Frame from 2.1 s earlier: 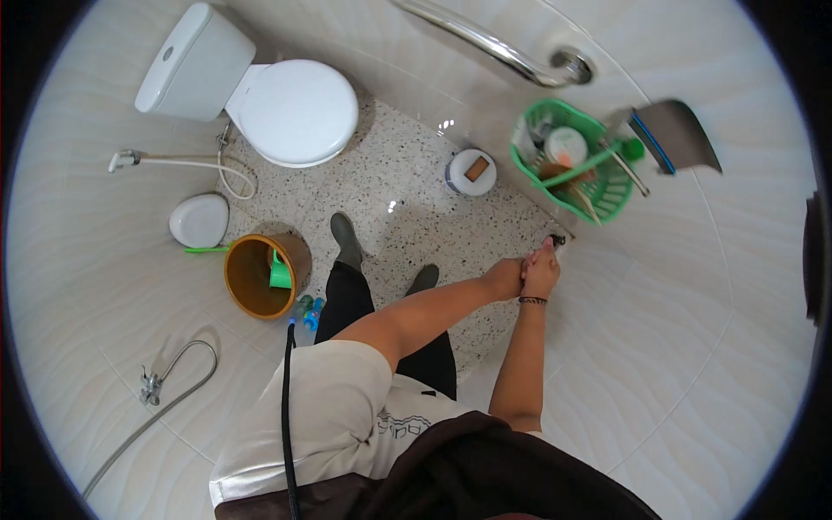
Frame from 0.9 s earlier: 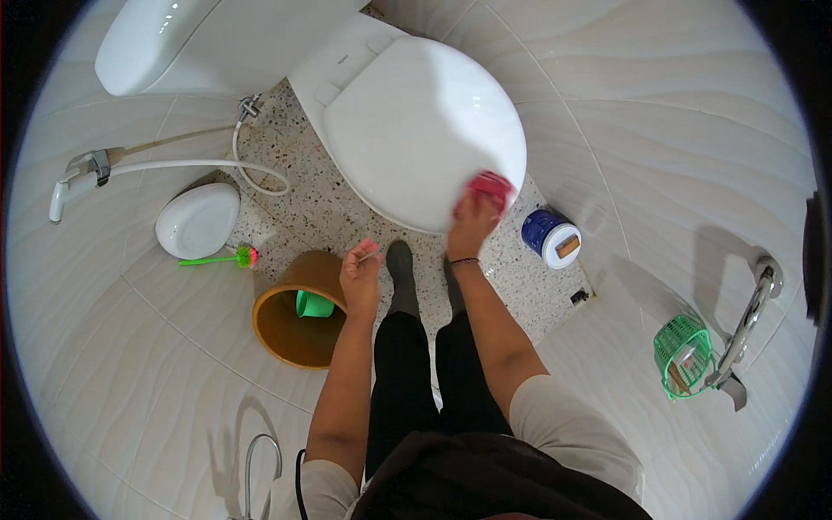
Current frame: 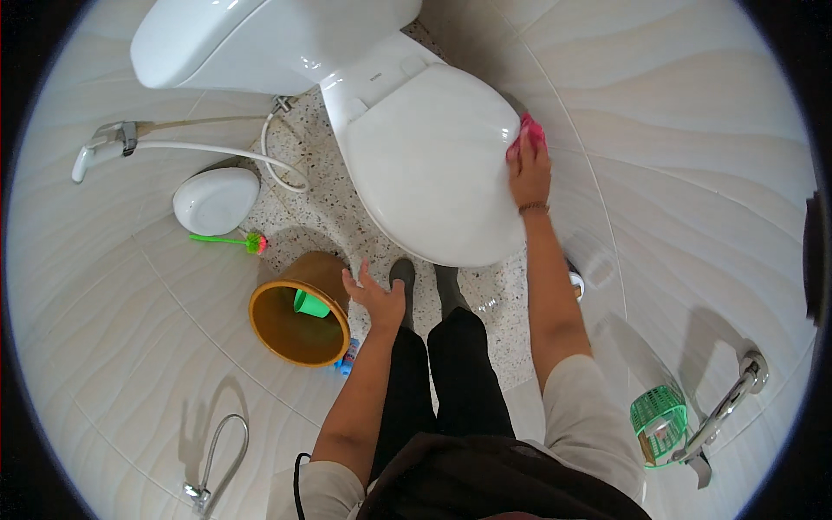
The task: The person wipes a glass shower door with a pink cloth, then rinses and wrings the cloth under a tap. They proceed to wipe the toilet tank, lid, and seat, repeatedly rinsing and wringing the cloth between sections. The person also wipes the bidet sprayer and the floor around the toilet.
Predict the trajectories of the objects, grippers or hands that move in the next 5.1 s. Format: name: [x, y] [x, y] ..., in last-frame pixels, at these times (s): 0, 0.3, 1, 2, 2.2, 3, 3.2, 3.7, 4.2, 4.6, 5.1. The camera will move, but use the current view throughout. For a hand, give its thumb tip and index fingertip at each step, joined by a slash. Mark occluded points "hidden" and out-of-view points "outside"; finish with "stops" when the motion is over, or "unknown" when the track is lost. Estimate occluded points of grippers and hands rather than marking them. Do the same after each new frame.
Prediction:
pink cloth: [528, 135] [531, 205] [523, 119] [350, 144] [407, 230] [416, 41] [349, 17] [505, 314] [503, 287] [438, 164] [363, 90]
white toilet lid: [439, 165] [439, 165] [427, 105] [348, 60] [339, 61] [351, 41] [368, 36] [452, 181] [444, 169] stops
left hand: [395, 282]/[363, 259] [416, 290]/[390, 259] [366, 202]/[347, 146] [192, 54]/[231, 46] [191, 54]/[227, 46] [212, 53]/[245, 43] [232, 81]/[250, 65] [478, 312]/[476, 289] [430, 345]/[433, 336] [427, 344]/[429, 336] [420, 338]/[421, 330]
right hand: [511, 154]/[524, 135] [530, 192]/[527, 206] [572, 105]/[540, 75] [360, 177]/[355, 163] [417, 256]/[408, 244] [439, 29]/[442, 26] [336, 54]/[336, 49] [511, 280]/[504, 271] [503, 277]/[507, 274] [434, 203]/[425, 186] [359, 102]/[360, 92]

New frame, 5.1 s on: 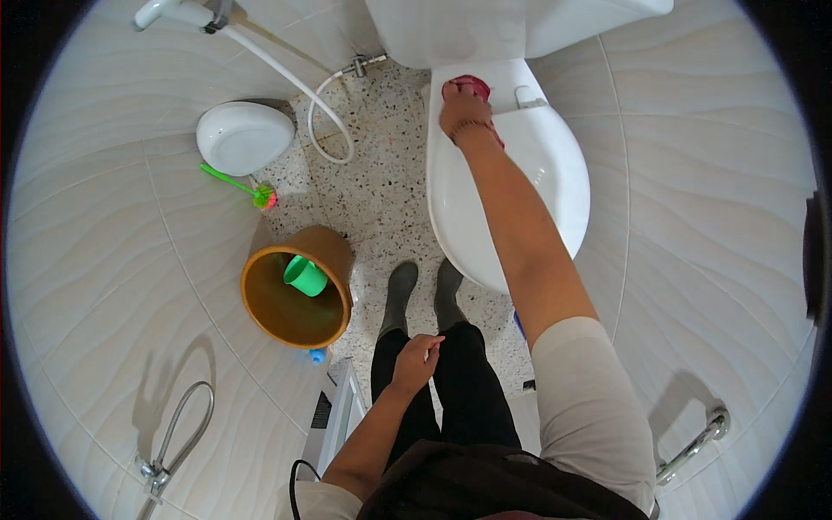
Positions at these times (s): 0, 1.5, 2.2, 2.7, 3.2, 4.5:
pink cloth: [467, 91] [302, 380] [285, 373] [255, 411] [207, 394] [223, 363]
orange-brown bucket: [298, 290] [309, 283] [469, 292] [332, 470] stops
green water dipper: [306, 276] [301, 286] [435, 288] hidden hidden [287, 467]
left hand: [438, 347]/[441, 339] [321, 398]/[313, 388] [287, 378]/[279, 367] [230, 408]/[230, 390] [195, 400]/[200, 377] [204, 360]/[203, 353]
right hand: [459, 101]/[462, 92] [363, 291]/[373, 281] [476, 323]/[490, 322] [161, 472]/[143, 471] [131, 371]/[135, 351] [201, 368]/[210, 344]

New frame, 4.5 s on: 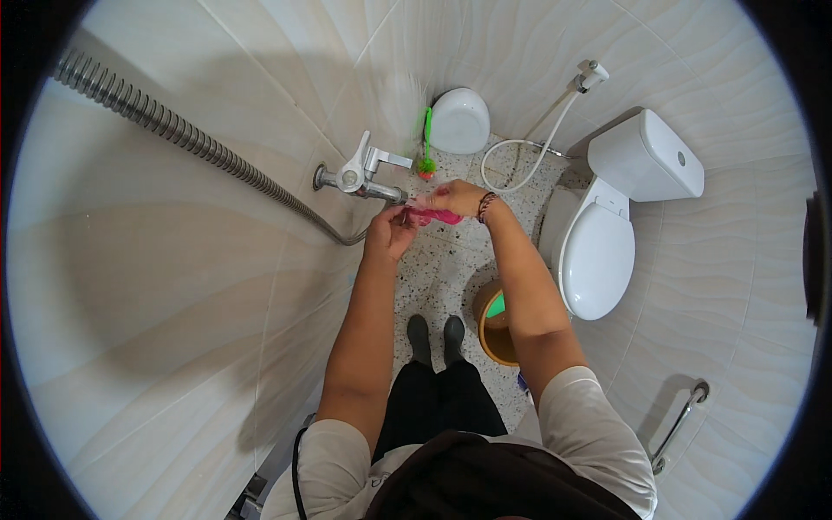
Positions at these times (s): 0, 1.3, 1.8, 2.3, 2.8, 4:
pink cloth: [432, 214] [432, 219] [430, 240] [379, 225] [418, 221] [430, 235]
left hand: [402, 202]/[403, 197] [405, 214]/[423, 225] [423, 223]/[437, 212] [391, 208]/[413, 210] [395, 197]/[413, 197] [416, 209]/[440, 215]
right hand: [426, 198]/[435, 195] [419, 185]/[422, 185] [451, 204]/[450, 209] [393, 218]/[402, 210] [427, 190]/[428, 202] [439, 253]/[434, 243]

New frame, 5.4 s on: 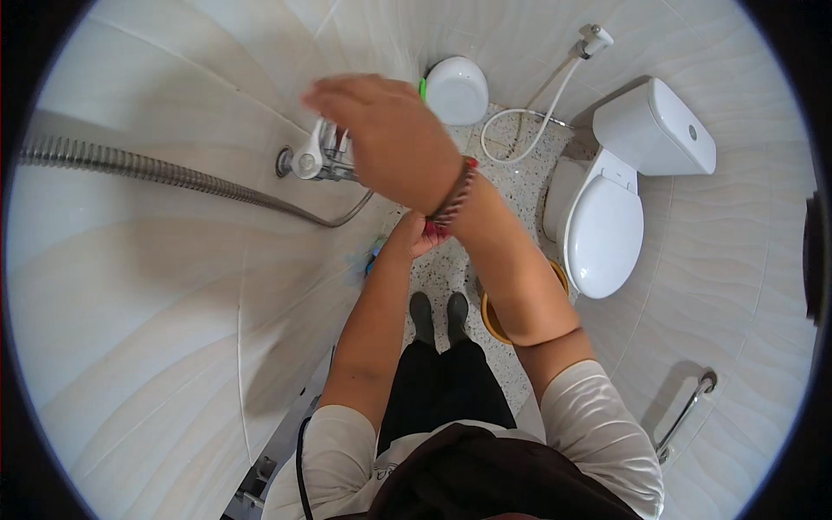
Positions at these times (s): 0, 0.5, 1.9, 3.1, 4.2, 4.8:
pink cloth: [435, 230] [427, 239] [450, 288] [559, 481] [525, 513] hidden
left hand: [436, 200]/[443, 200] [422, 235]/[426, 236] [446, 295]/[453, 294] [551, 488]/[545, 491] [510, 518]/[512, 512] [507, 494]/[508, 486]
right hand: [370, 131]/[340, 94] [475, 276]/[479, 264] [476, 265]/[448, 253] [572, 483]/[584, 464] [543, 516]/[537, 508] [538, 489]/[527, 485]

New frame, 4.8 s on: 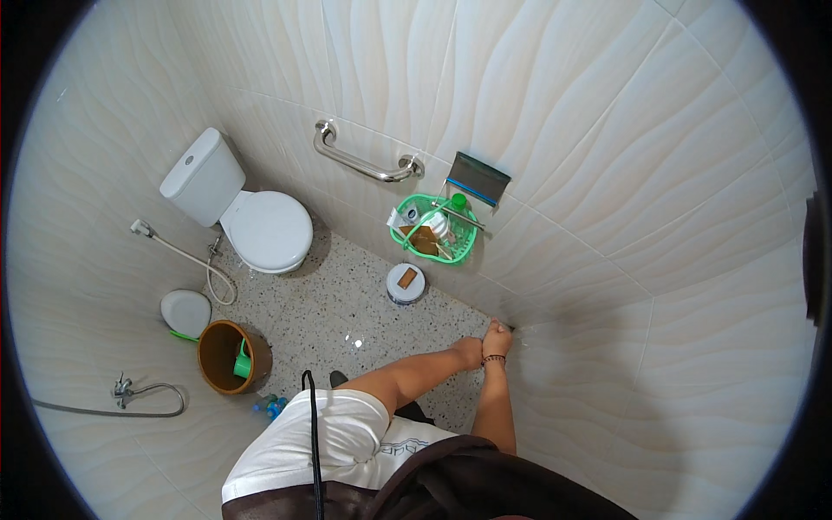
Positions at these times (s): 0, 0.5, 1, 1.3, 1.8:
pink cloth: hidden hidden hidden [334, 287] [249, 323]
left hand: [481, 362]/[475, 357] [466, 345]/[462, 341] [389, 328]/[386, 324] [341, 326]/[338, 324] [244, 332]/[242, 323]
right hand: [494, 318]/[489, 331] [482, 301]/[476, 312] [388, 281]/[390, 293] [329, 282]/[336, 294] [239, 315]/[238, 307]

